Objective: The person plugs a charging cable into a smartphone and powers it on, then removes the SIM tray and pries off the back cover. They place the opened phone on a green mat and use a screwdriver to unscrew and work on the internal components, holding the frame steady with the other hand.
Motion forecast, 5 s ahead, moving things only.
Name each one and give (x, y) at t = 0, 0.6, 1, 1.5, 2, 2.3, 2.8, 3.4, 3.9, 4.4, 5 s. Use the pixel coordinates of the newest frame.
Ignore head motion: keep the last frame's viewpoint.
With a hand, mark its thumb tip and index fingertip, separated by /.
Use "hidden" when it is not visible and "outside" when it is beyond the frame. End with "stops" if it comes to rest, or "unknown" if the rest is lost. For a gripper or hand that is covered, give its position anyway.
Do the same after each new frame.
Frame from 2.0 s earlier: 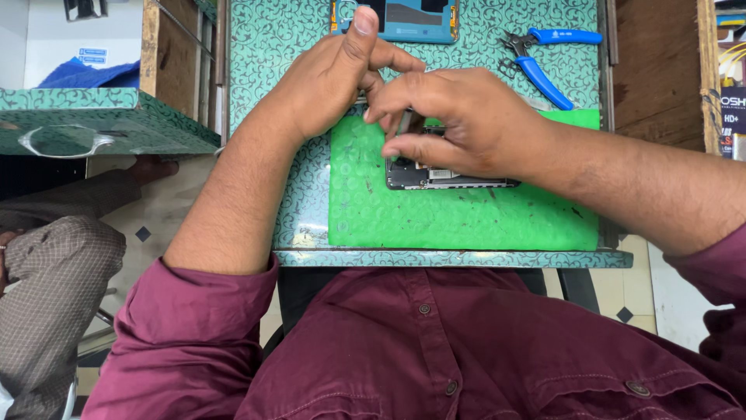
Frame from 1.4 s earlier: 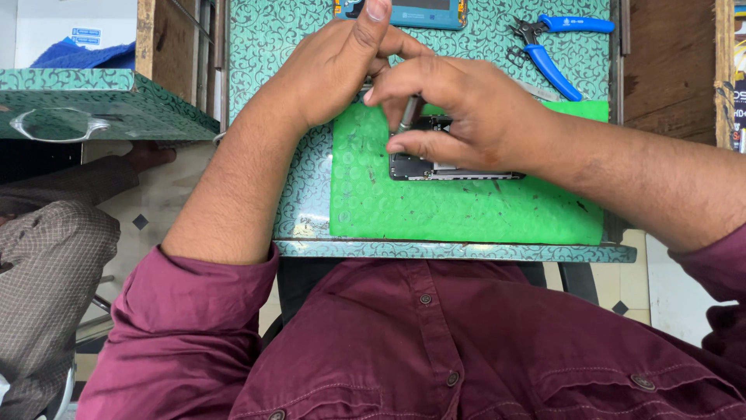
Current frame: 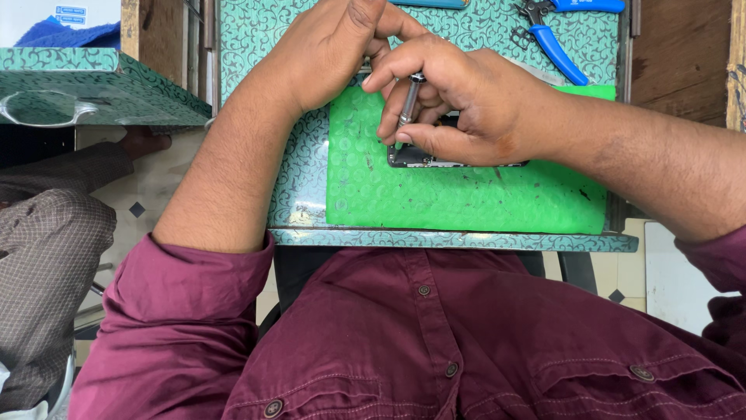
silver precision screwdriver: (408, 107) (404, 132) (401, 135) (403, 127) (406, 110) (405, 110) (406, 122) (405, 108) (418, 91) (416, 99) (412, 129)
right hand: (408, 138)/(377, 83) (409, 155)/(370, 124) (401, 149)/(361, 125) (404, 144)/(361, 110) (399, 148)/(377, 107) (400, 150)/(379, 99) (412, 142)/(372, 101) (413, 134)/(366, 57) (418, 118)/(387, 57) (415, 128)/(389, 71) (411, 162)/(379, 129)

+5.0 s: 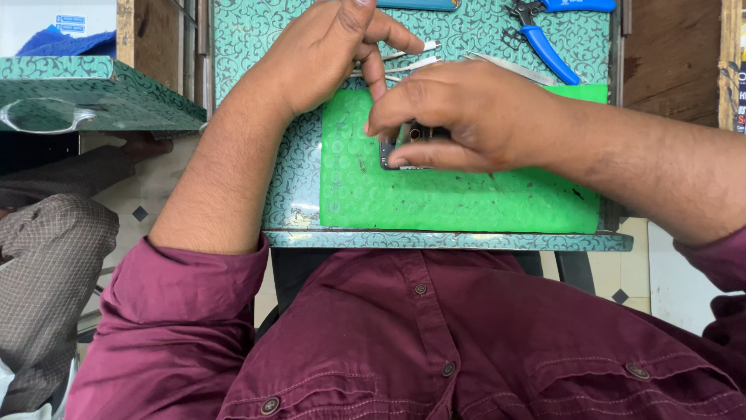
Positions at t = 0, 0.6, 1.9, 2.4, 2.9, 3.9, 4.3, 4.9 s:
silver precision screwdriver: (403, 133) (403, 133) (404, 117) (404, 121) hidden hidden hidden hidden
left hand: outside/(412, 45) outside/(412, 47) outside/(409, 50) outside/(408, 53) (393, 157)/(406, 88) (397, 166)/(410, 87) stops
right hand: (404, 165)/(370, 133) (399, 156)/(370, 124) (398, 148)/(363, 111) (409, 140)/(363, 102) (481, 4)/(462, 13) (464, 176)/(470, 92) (464, 177)/(470, 93) (454, 165)/(460, 92)

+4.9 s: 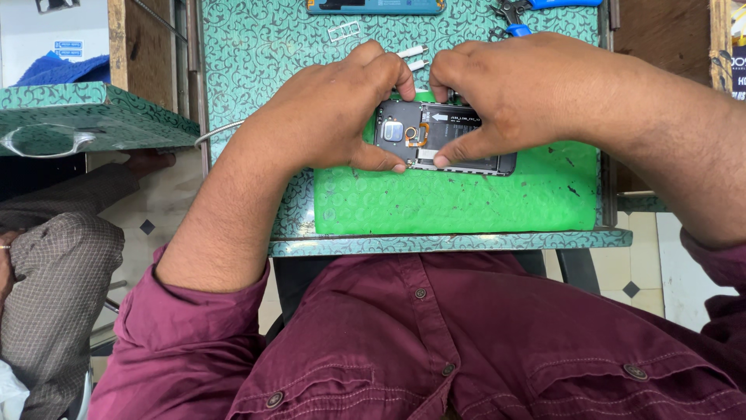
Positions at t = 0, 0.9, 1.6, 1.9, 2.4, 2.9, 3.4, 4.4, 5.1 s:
silver precision screwdriver: hidden (458, 112) (461, 116) (462, 115) (467, 109) (465, 88) (457, 78) (452, 77) (464, 35)
black motherboard cover with camera window: (397, 132) (397, 132) (397, 132) (397, 132) (397, 132) (395, 133) (397, 132) (398, 131) (357, 48)
left hand: (392, 170)/(401, 93) (378, 167)/(400, 89) (381, 169)/(405, 90) (380, 169)/(404, 92) (382, 168)/(406, 91) (373, 174)/(406, 88) (375, 166)/(411, 67) (378, 169)/(409, 72) (343, 94)/(323, 29)
right hand: (448, 165)/(450, 93) (443, 140)/(434, 131) (450, 146)/(435, 133) (450, 142)/(435, 127) (457, 136)/(436, 130) (433, 116)/(432, 97) (417, 108)/(428, 110) (413, 101)/(439, 109) (420, 53)/(415, 57)

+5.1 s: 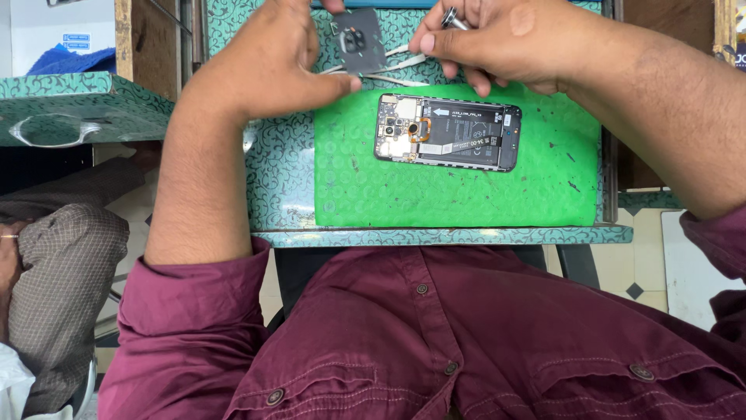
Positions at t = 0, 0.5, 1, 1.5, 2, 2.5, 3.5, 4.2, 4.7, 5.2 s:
silver precision screwdriver: (466, 29) (460, 75) (464, 81) (469, 87) outside outside outside outside stops
opened smartphone: (448, 133) (448, 133) (447, 131) (448, 135) (419, 27) outside (401, 6) outside stops
black motherboard cover with camera window: (359, 41) (275, 22) (278, 28) (282, 30) (280, 28) stops
left hand: (345, 88)/(326, 22) (281, 59)/outside (279, 71)/(249, 2) (287, 39)/outside outside (395, 17)/outside (389, 39)/outside (435, 42)/outside (438, 48)/outside (439, 48)/outside
right hand: (422, 46)/(417, 51) (435, 119)/(430, 89) (453, 168)/(443, 79) (436, 139)/(439, 95) outside outside (441, 21)/outside outside (459, 2)/outside outside

